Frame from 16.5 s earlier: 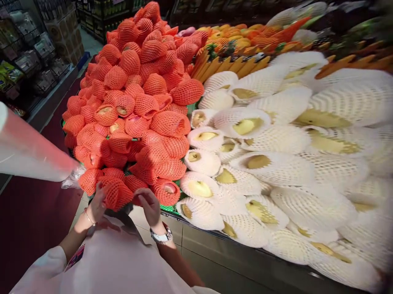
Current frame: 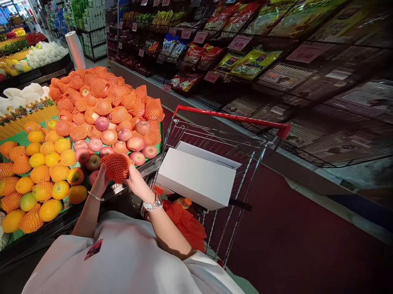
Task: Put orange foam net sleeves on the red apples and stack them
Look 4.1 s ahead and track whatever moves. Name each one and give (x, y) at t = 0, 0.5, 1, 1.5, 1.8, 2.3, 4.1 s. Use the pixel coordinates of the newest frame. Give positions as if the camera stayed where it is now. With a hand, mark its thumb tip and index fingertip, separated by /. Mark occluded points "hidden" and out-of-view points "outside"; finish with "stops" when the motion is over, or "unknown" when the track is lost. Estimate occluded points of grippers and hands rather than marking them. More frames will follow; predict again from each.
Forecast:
orange foam net sleeve: (116, 167) (116, 170) (117, 171) (115, 174) (110, 170) (73, 133) (69, 115)
red apple: (116, 167) (116, 170) (117, 171) (115, 174) (110, 170) (73, 133) (70, 116)
left hand: (105, 163)/(109, 161) (113, 170)/(113, 167) (107, 167)/(111, 170) (106, 173)/(101, 164) (99, 165)/(110, 168) (67, 127)/(72, 129) (92, 162)/(90, 154)
right hand: (120, 177)/(117, 162) (117, 178)/(117, 163) (114, 179)/(120, 161) (116, 184)/(118, 163) (114, 176)/(112, 168) (162, 192)/(157, 190) (202, 224)/(198, 224)

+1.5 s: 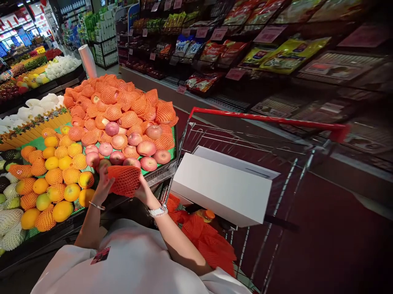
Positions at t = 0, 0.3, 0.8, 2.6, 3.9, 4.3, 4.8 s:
orange foam net sleeve: (124, 180) (119, 175) (84, 138) (80, 122) stops
red apple: (124, 180) (119, 175) (84, 138) (81, 123) stops
orange foam net sleeve: hidden hidden hidden (227, 248) (115, 184) (108, 187) (101, 183)
left hand: (114, 177)/(109, 169) (108, 169)/(119, 173) (78, 133)/(83, 134) (102, 166)/(99, 159) (106, 181)/(106, 175) (99, 183)/(99, 178) (93, 181)/(92, 178)
right hand: (125, 189)/(127, 168) (122, 181)/(121, 173) (175, 201)/(170, 198) (227, 242)/(222, 242) (120, 190)/(119, 186) (152, 201)/(146, 200) (180, 221)/(178, 224)

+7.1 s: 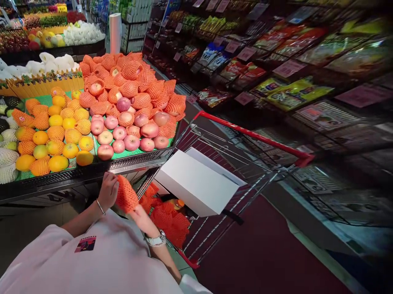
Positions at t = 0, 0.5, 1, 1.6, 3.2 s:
orange foam net sleeve: (126, 194) (133, 175) (137, 163) (142, 164) (154, 164)
left hand: (117, 180)/(120, 188) (131, 169)/(133, 161) (130, 176)/(139, 163) (134, 184)/(145, 176) unknown
right hand: (127, 206)/(127, 210) (134, 179)/(128, 171) unknown

